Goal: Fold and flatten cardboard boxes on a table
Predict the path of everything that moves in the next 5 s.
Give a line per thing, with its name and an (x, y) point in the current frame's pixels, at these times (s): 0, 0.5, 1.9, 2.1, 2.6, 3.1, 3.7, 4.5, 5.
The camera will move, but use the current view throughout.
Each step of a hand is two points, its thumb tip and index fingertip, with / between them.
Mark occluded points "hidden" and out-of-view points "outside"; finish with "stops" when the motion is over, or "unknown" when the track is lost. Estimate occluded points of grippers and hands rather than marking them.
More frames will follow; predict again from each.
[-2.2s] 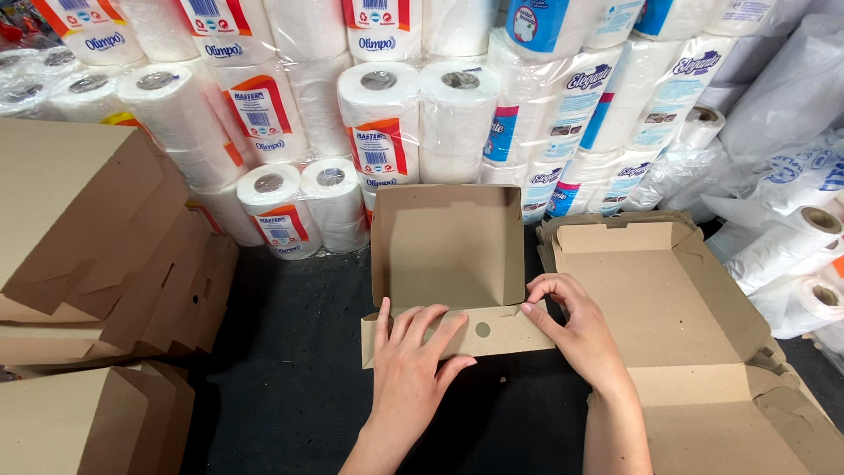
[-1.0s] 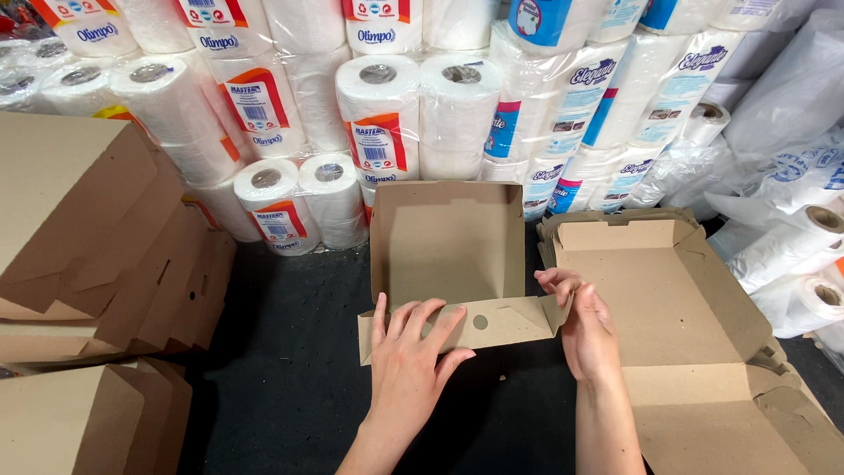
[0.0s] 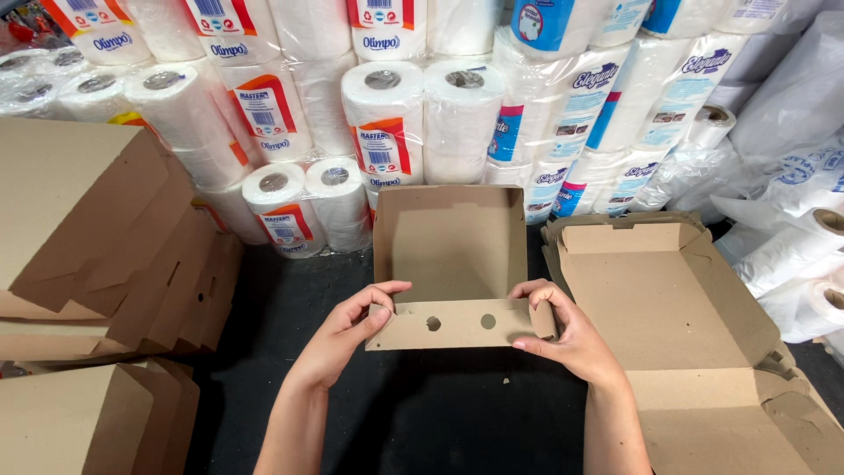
brown cardboard box with round holes: (452, 274) (450, 279) (518, 289) (508, 296) (481, 297) (482, 296) (489, 300) (418, 314) (412, 336)
left hand: (389, 309)/(392, 323) (403, 334)/(407, 302) (447, 379)/(442, 380) (435, 370)/(421, 373) (399, 333)/(387, 336) (404, 329)/(393, 339) (376, 323)/(371, 337) (257, 366)/(261, 375) (413, 398)/(399, 373)
right hand: (509, 347)/(538, 319) (531, 332)/(533, 301) (594, 315)/(604, 297) (563, 311)/(578, 295) (512, 358)/(504, 357) (499, 358)/(499, 357) (508, 366)/(501, 368) (528, 335)/(582, 274) (535, 345)/(578, 288)

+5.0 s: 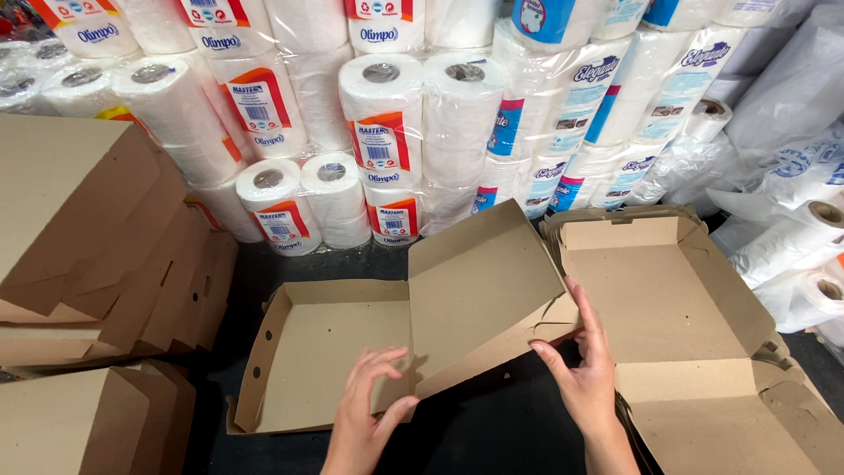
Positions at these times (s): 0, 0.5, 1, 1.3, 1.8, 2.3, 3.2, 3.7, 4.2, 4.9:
brown cardboard box with round holes: (411, 336) (412, 341) (409, 344) (408, 343) (405, 344) (405, 341) (414, 341) (431, 290) (381, 294) (385, 306)
left hand: (414, 400)/(399, 375) (419, 379)/(431, 390) (500, 375)/(501, 368) (507, 371)/(506, 378) (513, 374)/(504, 385) (506, 369)/(498, 382) (443, 258)/(439, 261) (373, 209)/(396, 202) (198, 365)/(266, 297) (363, 382)/(335, 364)
right hand: (536, 343)/(578, 286) (538, 369)/(534, 328) (533, 370)/(520, 338) (544, 362)/(542, 365) (536, 370)/(542, 382) (549, 366)/(549, 374) (574, 370)/(566, 311) (630, 335)/(641, 301) (493, 370)/(477, 344) (483, 383)/(484, 376)

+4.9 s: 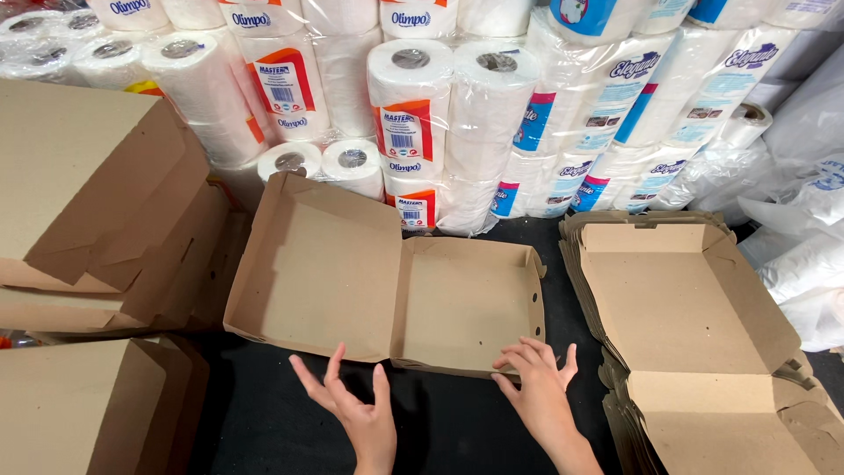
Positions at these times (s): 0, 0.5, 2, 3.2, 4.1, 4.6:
brown cardboard box with round holes: (398, 296) (399, 298) (474, 305) (528, 305) (525, 305) (521, 305)
left hand: (374, 368)/(347, 349) (364, 372)/(397, 362) (416, 370)/(418, 369) (380, 353)/(383, 351) (386, 351)/(389, 348) (382, 361)/(390, 360)
right hand: (492, 379)/(494, 372) (496, 376)/(500, 377) (604, 355)/(601, 350) (491, 373)/(475, 369) (497, 368)/(476, 369) (498, 367)/(476, 371)

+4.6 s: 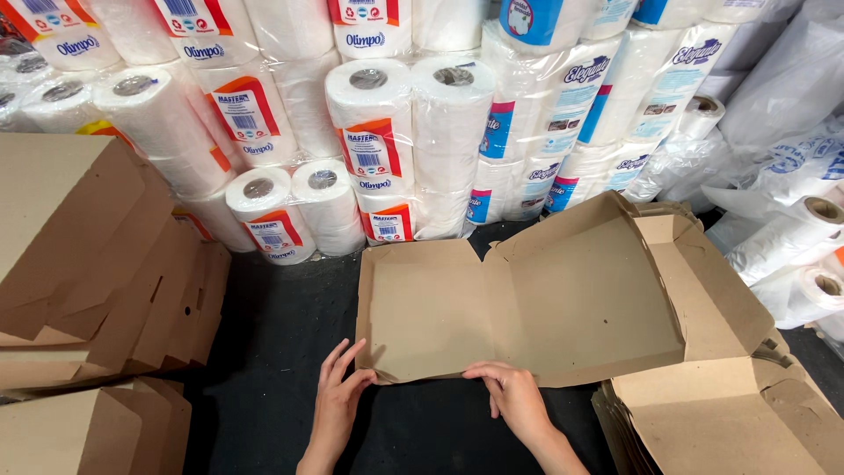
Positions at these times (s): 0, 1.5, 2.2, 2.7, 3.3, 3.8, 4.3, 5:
brown cardboard box with round holes: (504, 310) (410, 346) (398, 357) (379, 375) (570, 372) (729, 404) (709, 393) (695, 383)
left hand: (370, 379)/(378, 378) (298, 450)/(282, 439) outside/(275, 459) outside/(257, 468) (401, 410)/(379, 361) (577, 322)/(564, 279) (585, 309)/(573, 288) outside
right hand: (486, 375)/(465, 380) (547, 394)/(558, 366) (530, 381)/(542, 360) (547, 385)/(546, 382) outside outside outside outside

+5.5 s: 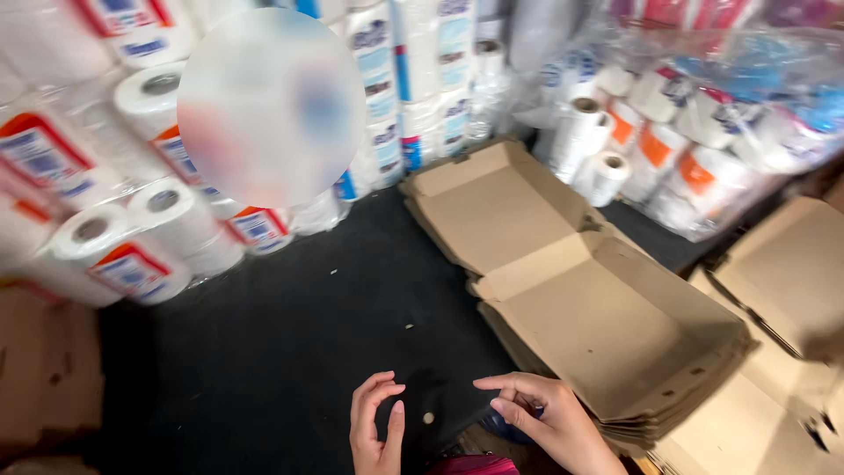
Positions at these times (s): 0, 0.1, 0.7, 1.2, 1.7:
left hand: (398, 404)/(406, 392) (350, 427)/(357, 412) outside outside outside
right hand: (494, 403)/(475, 386) (445, 405)/(428, 393) outside outside outside

